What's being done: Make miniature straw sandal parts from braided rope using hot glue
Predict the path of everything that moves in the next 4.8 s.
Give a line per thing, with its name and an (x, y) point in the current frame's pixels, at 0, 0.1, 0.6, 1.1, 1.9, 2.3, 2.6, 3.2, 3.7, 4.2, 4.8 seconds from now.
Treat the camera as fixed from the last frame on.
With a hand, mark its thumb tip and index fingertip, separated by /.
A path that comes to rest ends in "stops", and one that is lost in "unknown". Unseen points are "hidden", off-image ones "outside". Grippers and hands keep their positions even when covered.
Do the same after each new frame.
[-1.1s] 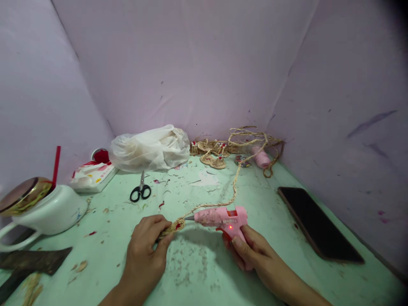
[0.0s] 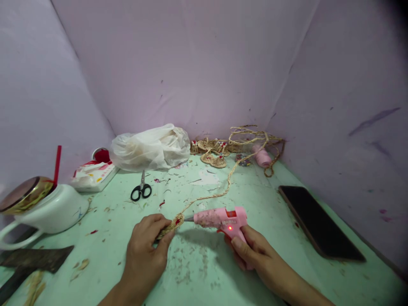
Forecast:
pink hot glue gun: (229, 224) (229, 224) (229, 224) (230, 224) (249, 208) (258, 201) stops
coiled straw sandal sole with red spot: (170, 229) (169, 229) (171, 229) (169, 227) (172, 231) (168, 226) (167, 226) (168, 227) (172, 233) (179, 234) (181, 239)
long braided straw rope: (228, 184) (227, 183) (224, 179) (220, 176) (223, 194) (238, 196) (238, 205) (234, 210) (226, 219) (231, 224) (228, 226)
left hand: (171, 230)/(172, 225) (171, 230)/(172, 225) (174, 231)/(174, 226) (174, 228)/(174, 225) (173, 233)/(174, 228) (168, 228)/(169, 223) (168, 226)/(167, 221) (168, 228)/(170, 226) (173, 233)/(173, 235) (176, 235)/(180, 240) (177, 245)/(183, 242)
right hand: (230, 235)/(231, 249) (230, 235)/(233, 250) (229, 236)/(235, 252) (230, 237)/(227, 247) (231, 203)/(222, 193) (212, 215)/(205, 215) (208, 228)/(202, 233) (205, 233)/(201, 241) (192, 259)/(181, 245) (194, 270)/(181, 243) (190, 265)/(178, 281)

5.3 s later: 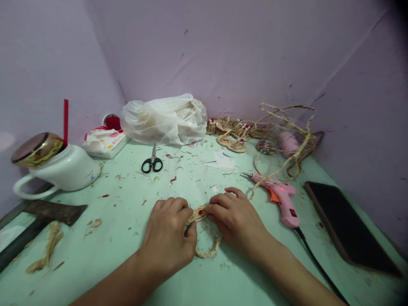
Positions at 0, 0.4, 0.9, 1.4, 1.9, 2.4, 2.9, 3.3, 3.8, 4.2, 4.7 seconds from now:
coiled straw sandal sole with red spot: (194, 216) (194, 217) (204, 227) (206, 228) (204, 227) (208, 227) (206, 227) (207, 227) (206, 227) (206, 231) (210, 228)
long braided straw rope: (251, 196) (255, 198) (261, 201) (260, 205) (260, 206) (264, 207) (263, 202) (260, 199) (261, 193) (260, 206) (269, 201)
left hand: (192, 222)/(195, 221) (191, 223)/(195, 222) (200, 232)/(205, 228) (202, 232)/(210, 227) (203, 230)/(210, 233) (204, 231)/(206, 234) (203, 228)/(206, 232) (203, 228)/(205, 231) (203, 233)/(207, 230) (205, 235)/(206, 231) (209, 224)/(214, 214)
right hand: (213, 210)/(203, 212) (216, 211)/(203, 209) (220, 224)/(206, 209) (219, 229)/(212, 224) (217, 229)/(208, 221) (220, 232)/(213, 209) (223, 218)/(222, 197) (221, 219)/(219, 196) (240, 200)/(234, 195) (226, 220)/(216, 211) (236, 214)/(226, 201)

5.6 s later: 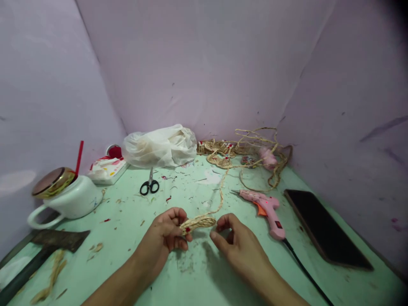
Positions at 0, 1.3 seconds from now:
left hand: (184, 232)/(184, 219) (196, 233)/(198, 234)
right hand: (214, 235)/(215, 230) (209, 228)/(210, 224)

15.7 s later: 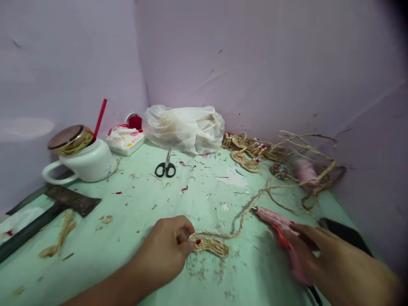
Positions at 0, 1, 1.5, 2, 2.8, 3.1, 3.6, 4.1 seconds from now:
long braided straw rope: (245, 212) (251, 197) (257, 199) (264, 200) (265, 202) (263, 205) (261, 208) (263, 211)
right hand: (275, 234)/(275, 224) (218, 246)/(216, 235) (220, 243)/(219, 234) (229, 230)/(226, 238) (226, 239)/(217, 245) unknown

